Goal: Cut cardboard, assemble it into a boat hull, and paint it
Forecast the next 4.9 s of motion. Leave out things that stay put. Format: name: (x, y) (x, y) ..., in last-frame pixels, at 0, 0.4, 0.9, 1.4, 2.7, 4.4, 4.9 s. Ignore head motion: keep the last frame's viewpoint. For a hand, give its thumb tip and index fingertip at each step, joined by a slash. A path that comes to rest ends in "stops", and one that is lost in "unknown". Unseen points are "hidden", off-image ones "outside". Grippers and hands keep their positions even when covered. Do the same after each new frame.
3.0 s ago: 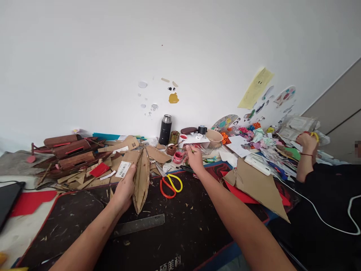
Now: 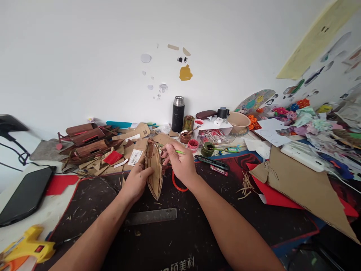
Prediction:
cardboard boat hull: (154, 169) (149, 164) (154, 169) (149, 164) (150, 166) hidden hidden
thin green paintbrush: (170, 151) (168, 153) (167, 152) (163, 156) (163, 154) (165, 154) (162, 157)
right hand: (168, 144)/(162, 154) (166, 146)/(161, 158) (165, 147)/(159, 153) (160, 152)/(161, 164) (162, 149)/(159, 161) (165, 145)/(162, 158) (159, 150)/(159, 164)

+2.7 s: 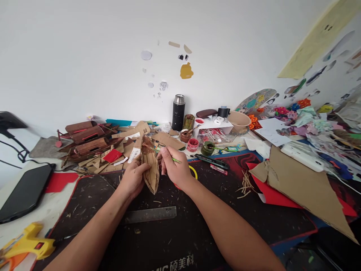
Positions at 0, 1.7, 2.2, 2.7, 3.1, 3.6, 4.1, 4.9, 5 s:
cardboard boat hull: (149, 164) hidden hidden (147, 162) (141, 158) (146, 158) (148, 155) (151, 157) (151, 158)
right hand: (162, 148)/(159, 160) (165, 143)/(162, 157) (159, 148)/(158, 163) (160, 150)/(163, 162) (157, 152)/(158, 165) (160, 149)/(161, 161) (164, 145)/(162, 157) (169, 139)/(165, 153) (169, 140)/(165, 153)

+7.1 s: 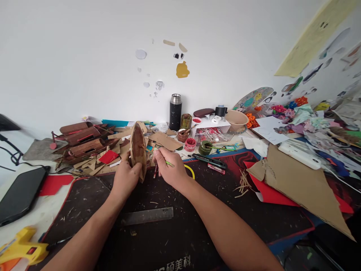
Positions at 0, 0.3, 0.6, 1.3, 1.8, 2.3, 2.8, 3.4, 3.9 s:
cardboard boat hull: hidden (130, 149) (136, 150) (138, 151) (133, 149) (140, 151) (145, 153) (147, 152) (139, 148)
thin green paintbrush: (158, 157) (153, 164) (158, 158) (162, 153) (156, 160) (161, 152) (166, 152) (173, 147) (161, 152)
right hand: (154, 152)/(157, 163) (147, 159)/(151, 170) (153, 152)/(154, 164) (158, 147)/(158, 159) (150, 154)/(153, 167) (159, 147)/(158, 159) (162, 145)/(161, 155) (171, 139)/(168, 150) (159, 148)/(161, 159)

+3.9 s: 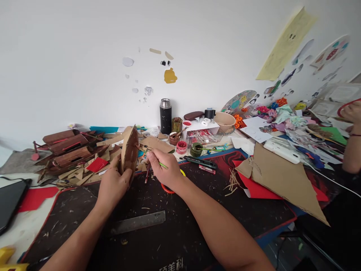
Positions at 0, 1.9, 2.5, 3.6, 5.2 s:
cardboard boat hull: (130, 154) (142, 165) stops
thin green paintbrush: (151, 157) (167, 148) (158, 154) (165, 148) hidden
left hand: (131, 167)/(129, 154) (145, 173)/(144, 161) (144, 171)/(144, 162) (146, 172)/(146, 162) (147, 174)/(147, 170)
right hand: (148, 153)/(151, 164) (164, 141)/(162, 152) (154, 148)/(154, 159) (162, 142)/(161, 153) unknown

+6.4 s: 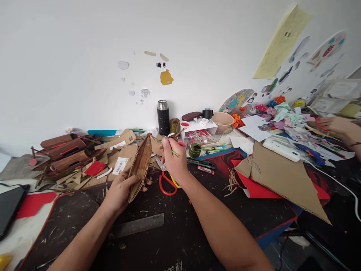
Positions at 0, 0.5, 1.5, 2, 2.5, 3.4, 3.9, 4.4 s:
thin green paintbrush: (166, 147) (155, 154) (150, 155) (175, 146) (162, 151) (162, 152) (153, 154) (151, 155)
left hand: (145, 176)/(148, 171) (143, 176)/(145, 171) (143, 175)/(145, 168) (145, 177)/(147, 169) (142, 175)/(143, 170) (142, 173)/(141, 168) stops
right hand: (163, 140)/(161, 151) (152, 149)/(154, 161) (152, 145)/(150, 158) (172, 132)/(166, 145) (160, 138)/(157, 152) (159, 139)/(156, 153) (154, 142)/(152, 157) (153, 144)/(151, 158)

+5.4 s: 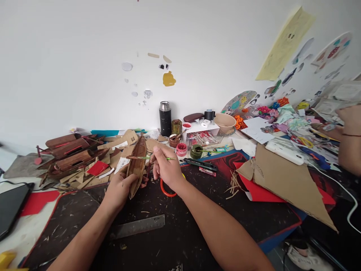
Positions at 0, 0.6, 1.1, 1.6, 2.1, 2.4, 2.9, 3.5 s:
thin green paintbrush: (150, 158) (153, 156) (151, 159) (163, 152) (175, 146) (170, 148) (168, 148) (161, 153)
right hand: (155, 146)/(152, 161) (156, 144)/(154, 159) (155, 146)/(152, 161) (163, 140)/(160, 153) (173, 134)/(167, 148) (168, 138)/(163, 151) (166, 139)/(162, 152) (161, 144)/(159, 158)

